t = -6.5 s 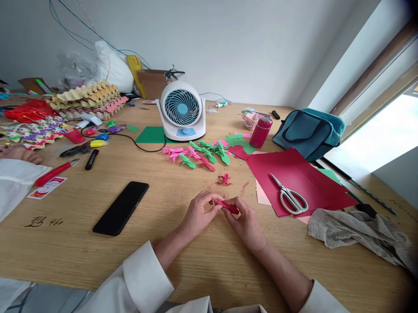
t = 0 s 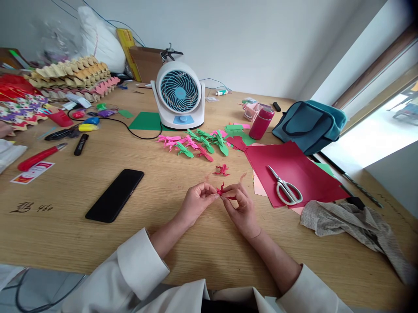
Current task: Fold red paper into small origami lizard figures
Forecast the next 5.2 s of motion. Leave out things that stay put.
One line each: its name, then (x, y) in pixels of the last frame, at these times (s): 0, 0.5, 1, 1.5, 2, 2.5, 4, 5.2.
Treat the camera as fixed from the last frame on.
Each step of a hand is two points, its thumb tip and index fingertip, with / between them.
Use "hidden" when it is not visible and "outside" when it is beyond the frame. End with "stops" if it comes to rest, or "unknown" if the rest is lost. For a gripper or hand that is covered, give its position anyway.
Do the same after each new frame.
left hand: (220, 195)/(215, 194) (220, 195)/(215, 189) (220, 193)/(214, 185) (219, 193)/(218, 194) (220, 194)/(218, 194) (219, 195)/(216, 189) (217, 197)/(218, 194) (216, 195)/(220, 195)

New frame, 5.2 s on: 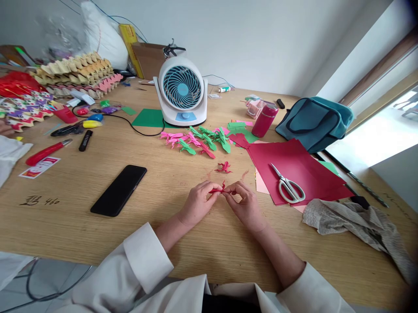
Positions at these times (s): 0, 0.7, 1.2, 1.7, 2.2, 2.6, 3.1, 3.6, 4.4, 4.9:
left hand: (218, 192)/(222, 192) (218, 193)/(223, 194) (219, 186)/(215, 185) (226, 191)/(221, 191) (226, 193)/(221, 187) (221, 192)/(221, 191) (222, 191)/(221, 193) (224, 189)/(222, 191) (226, 192)/(224, 194) (224, 187)/(221, 188)
right hand: (226, 193)/(224, 194) (227, 194)/(225, 197) (234, 185)/(234, 187) (225, 191)/(225, 194) (225, 190)/(226, 192) (223, 193)/(223, 195) (222, 193)/(223, 195) (220, 194)/(223, 196) (222, 197)/(226, 207) (221, 198)/(225, 193)

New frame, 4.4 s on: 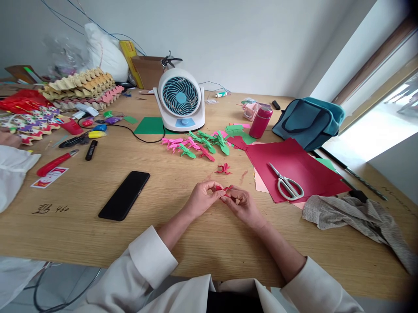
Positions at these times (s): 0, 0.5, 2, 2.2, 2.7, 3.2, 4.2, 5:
long red origami lizard piece: (223, 191) (224, 193) (227, 192) (227, 191) (239, 183) stops
left hand: (226, 192)/(224, 193) (224, 187)/(221, 188) (224, 185)/(220, 190) (220, 182)/(218, 189) (222, 167)/(230, 168) (225, 179)/(229, 174) (226, 182)/(226, 176) (226, 181)/(226, 177)
right hand: (222, 196)/(227, 207) (222, 197)/(225, 193) (226, 195)/(223, 190) (226, 194)/(224, 189) (236, 185)/(236, 181) (240, 183)/(239, 177) (238, 184)/(236, 179) (238, 185)/(236, 179)

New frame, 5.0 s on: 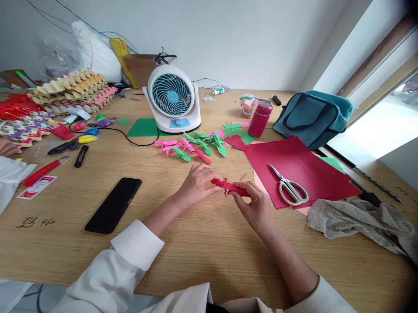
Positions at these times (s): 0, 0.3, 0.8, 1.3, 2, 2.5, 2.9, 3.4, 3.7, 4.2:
small red origami lizard piece: (219, 183) (219, 184) (221, 185) (222, 186) (224, 189) (222, 191) (225, 195) (226, 199) (227, 200) (223, 196)
left hand: (222, 188)/(222, 183) (222, 189)/(222, 183) (223, 189)/(225, 182) (223, 190)/(225, 184) (226, 193)/(227, 188) (224, 195)/(229, 191) (225, 191)/(226, 188) (226, 193)/(228, 194) (226, 193)/(227, 196) (221, 183)/(227, 182)

